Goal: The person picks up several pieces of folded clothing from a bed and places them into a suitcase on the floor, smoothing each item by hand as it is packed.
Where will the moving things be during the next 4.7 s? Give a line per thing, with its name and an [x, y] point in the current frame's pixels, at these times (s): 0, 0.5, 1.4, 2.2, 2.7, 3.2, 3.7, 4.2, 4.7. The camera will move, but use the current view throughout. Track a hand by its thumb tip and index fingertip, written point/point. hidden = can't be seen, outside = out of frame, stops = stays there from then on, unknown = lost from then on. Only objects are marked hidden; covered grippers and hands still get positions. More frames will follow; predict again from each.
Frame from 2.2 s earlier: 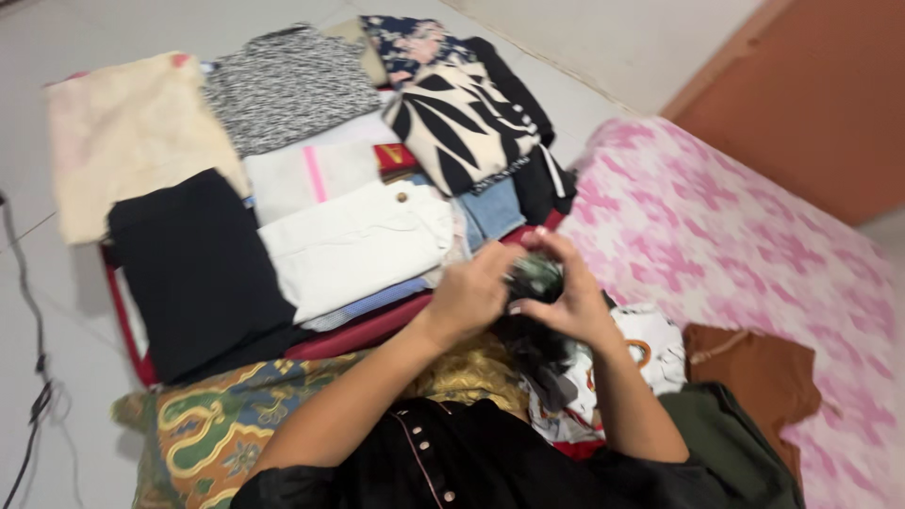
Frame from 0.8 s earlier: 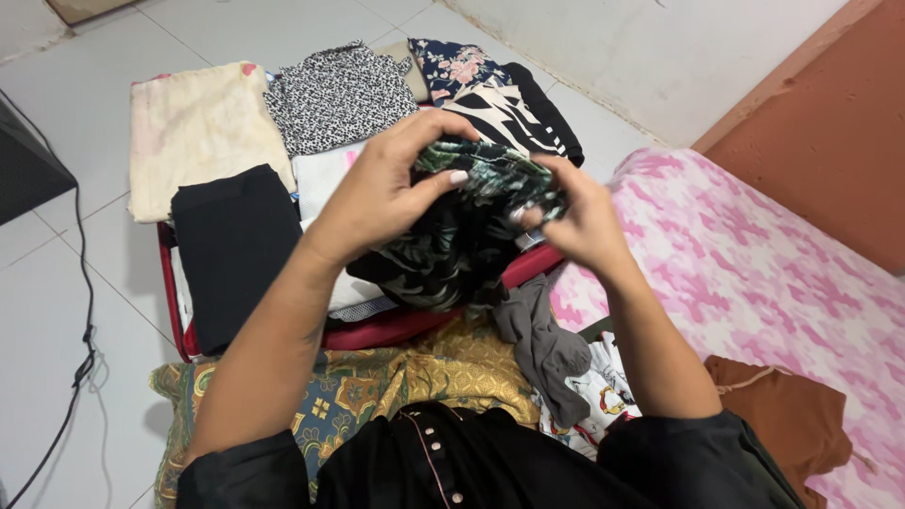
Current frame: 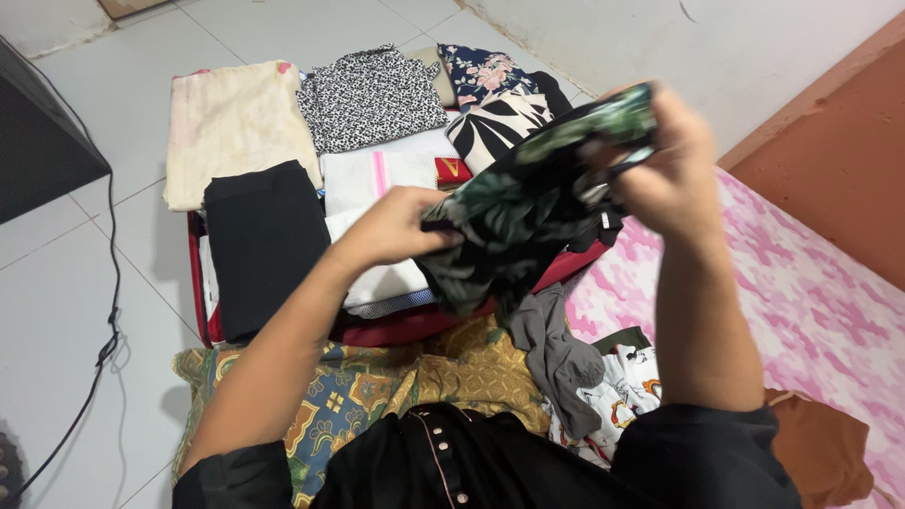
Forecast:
black garment with green leaf print: [523, 205] [552, 172] [456, 267] [495, 229] [476, 226] [482, 222] [476, 234] [503, 231] [398, 216]
left hand: [456, 237]/[459, 213] [386, 201]/[388, 168] [396, 326]/[419, 313] [477, 165]/[468, 146] [478, 285]/[495, 225] [426, 221]/[452, 200] [485, 319]/[485, 312] [426, 215]/[445, 206] [330, 252]/[350, 238]
right hand: [582, 149]/[600, 119] [754, 100]/[756, 65] [605, 299]/[603, 272] [582, 261]/[577, 262] [551, 273]/[544, 272] [544, 279]/[537, 273] [561, 275]/[552, 269] [591, 238]/[584, 224] [493, 197]/[494, 198]

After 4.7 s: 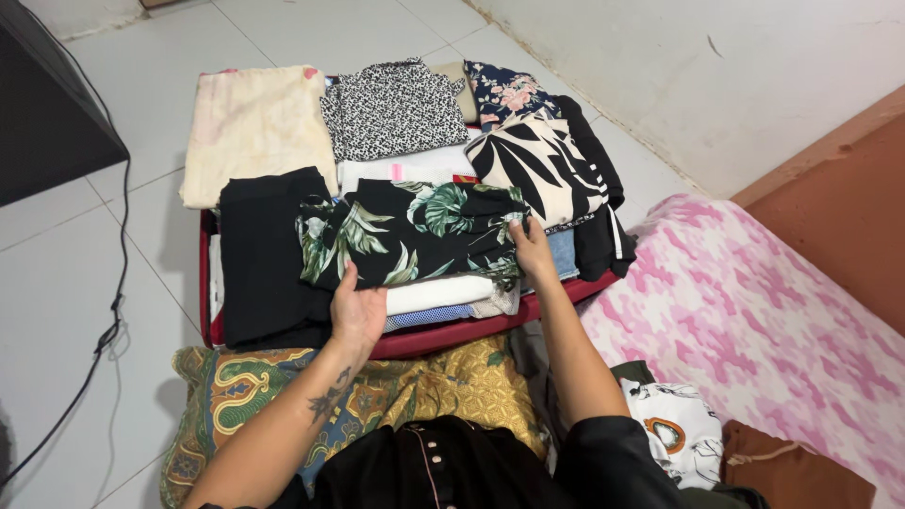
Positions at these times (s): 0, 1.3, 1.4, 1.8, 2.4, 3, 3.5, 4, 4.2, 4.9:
black garment with green leaf print: [417, 230] [553, 138] [513, 149] [419, 234] [464, 242] [455, 239] [502, 228] [560, 278] [527, 266] [460, 255]
left hand: [349, 261]/[369, 248] [527, 238]/[520, 217] [514, 231]/[521, 234] [388, 296]/[370, 273] [413, 284]/[430, 267] [426, 257]/[401, 229] [481, 244]/[462, 201] [456, 264]/[451, 249] [445, 256]/[463, 264] [451, 280]/[400, 223]
right hand: [513, 220]/[513, 220] [569, 98]/[545, 94] [511, 98]/[501, 92] [348, 188]/[364, 162] [504, 246]/[510, 229] [479, 252]/[493, 224] [528, 239]/[520, 229] [586, 284]/[565, 267] [544, 282]/[522, 267] [472, 288]/[462, 278]

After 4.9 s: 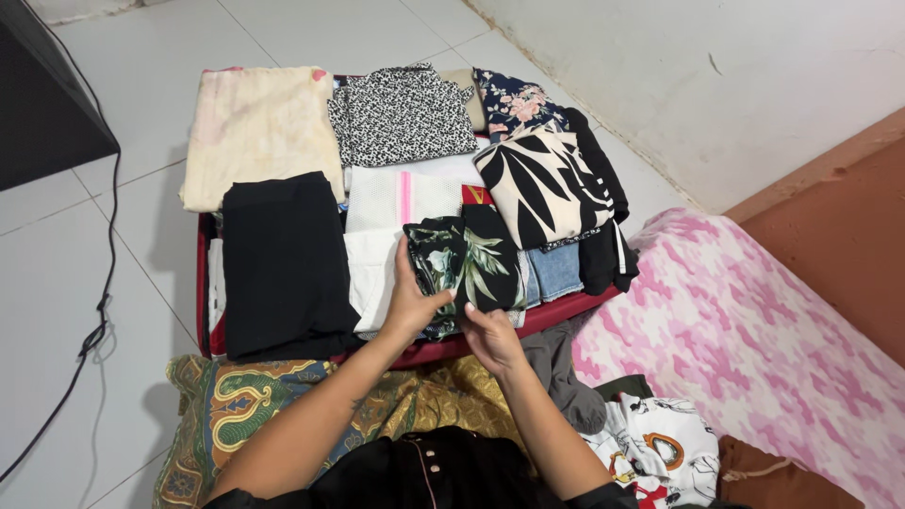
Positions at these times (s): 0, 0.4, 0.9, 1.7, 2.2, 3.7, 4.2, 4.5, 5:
black garment with green leaf print: [464, 269] [466, 271] [482, 245] [508, 89] [510, 94] [516, 106] stops
left hand: [454, 293]/[403, 233] [442, 302]/[410, 226] [454, 283]/[427, 203] [488, 103]/[471, 69] [514, 129]/[506, 94] [568, 202]/[555, 151] [567, 215]/[555, 155] [540, 238]/[518, 175] [593, 329]/[606, 293]
right hand: [474, 301]/[464, 291] [525, 280]/[520, 259] [522, 274]/[520, 216] [545, 92]/[552, 61] [511, 103]/[519, 82] [599, 171]/[608, 173] [585, 197]/[610, 179] [564, 234]/[586, 217] [666, 375]/[676, 361]

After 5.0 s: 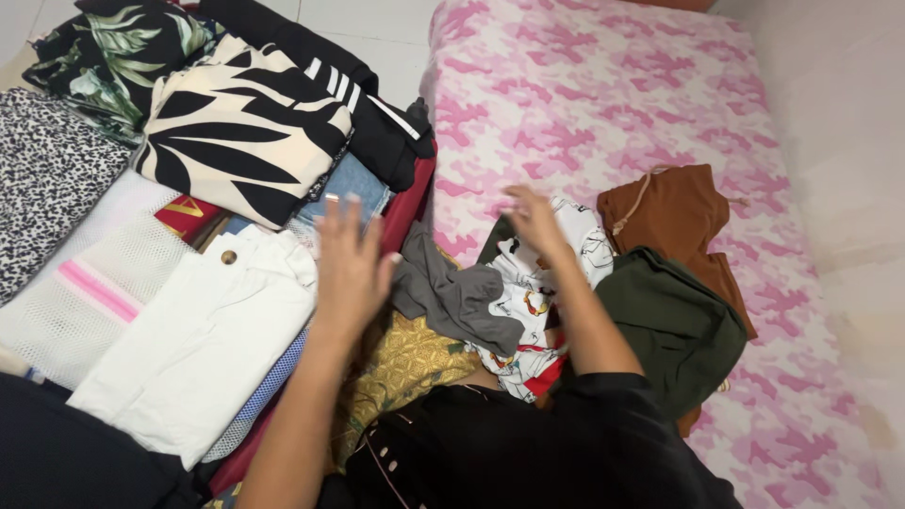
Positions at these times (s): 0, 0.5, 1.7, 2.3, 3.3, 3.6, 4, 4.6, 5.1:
gray shorts: [452, 297] [452, 297] [273, 317] [247, 315] [132, 357] outside [218, 346] [161, 299] [174, 316]
left hand: [393, 258]/[373, 218] [429, 305]/[428, 279] [178, 432]/[161, 333] [117, 358]/[21, 360] outside outside outside [20, 410]/outside [86, 437]/[25, 422]
right hand: [504, 213]/[504, 192] [510, 261]/[512, 231] [277, 277]/[253, 206] [203, 241]/[195, 214] [54, 248]/[26, 219] [68, 254]/[28, 229] [326, 359]/[302, 359] [204, 260]/[194, 223] [207, 280]/[187, 260]

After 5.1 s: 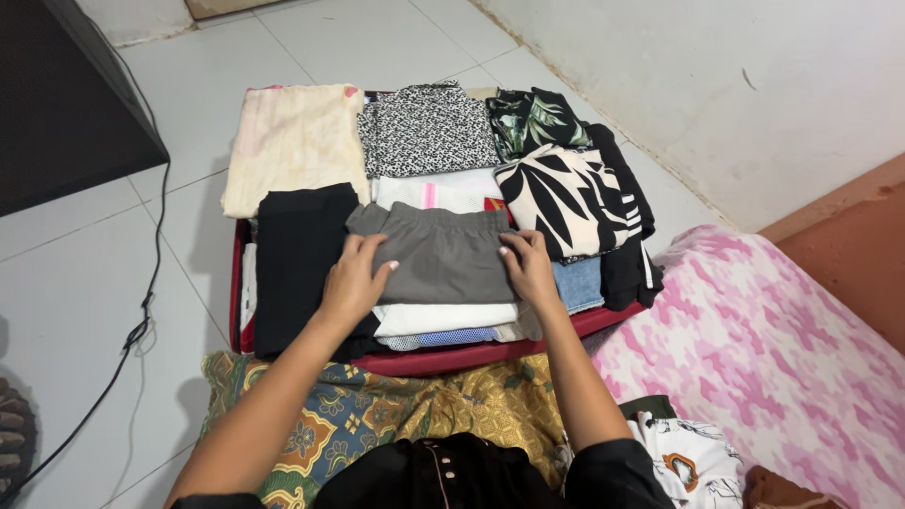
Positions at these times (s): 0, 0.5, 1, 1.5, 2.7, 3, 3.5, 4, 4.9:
gray shorts: [441, 254] [445, 254] [462, 241] [460, 228] [531, 76] [533, 109] [530, 96] [548, 122] [548, 122]
left hand: [395, 269]/[388, 236] [376, 292]/[390, 267] [385, 213]/[387, 207] [427, 178]/[432, 167] outside [566, 106]/[560, 92] [561, 148]/[563, 120] [606, 228]/[619, 190] [580, 444]/[603, 410]
right hand: [501, 253]/[503, 235] [525, 298]/[513, 265] [548, 220]/[547, 219] [502, 226]/[529, 174] [565, 128]/[579, 116] [559, 139]/[578, 127] [566, 130]/[568, 115] [620, 281]/[642, 254] [690, 457]/[712, 459]

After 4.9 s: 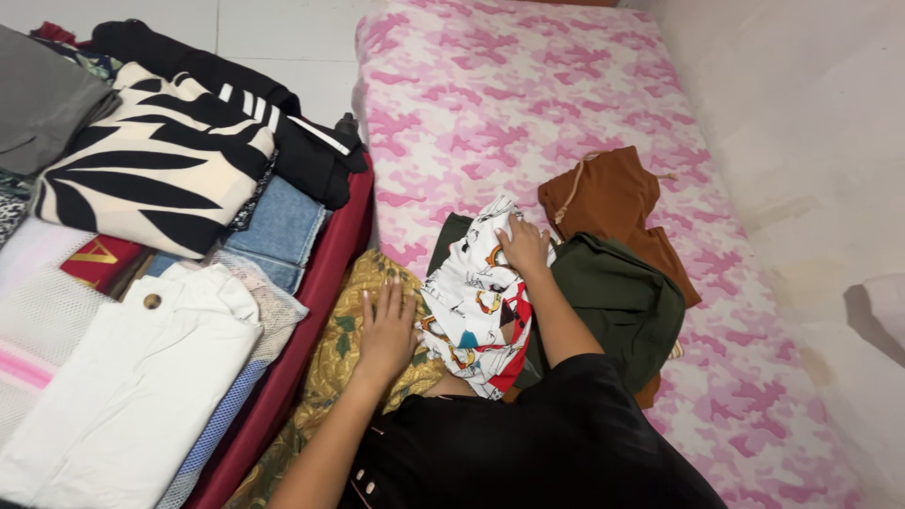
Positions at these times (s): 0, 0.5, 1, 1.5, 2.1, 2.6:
left hand: [420, 331]/[410, 289] [427, 350]/[447, 319] [264, 281]/[240, 249] [16, 346]/outside outside outside
right hand: [499, 233]/[512, 216] [496, 229]/[505, 222] [281, 216]/[275, 174] [41, 326]/[5, 288] outside outside

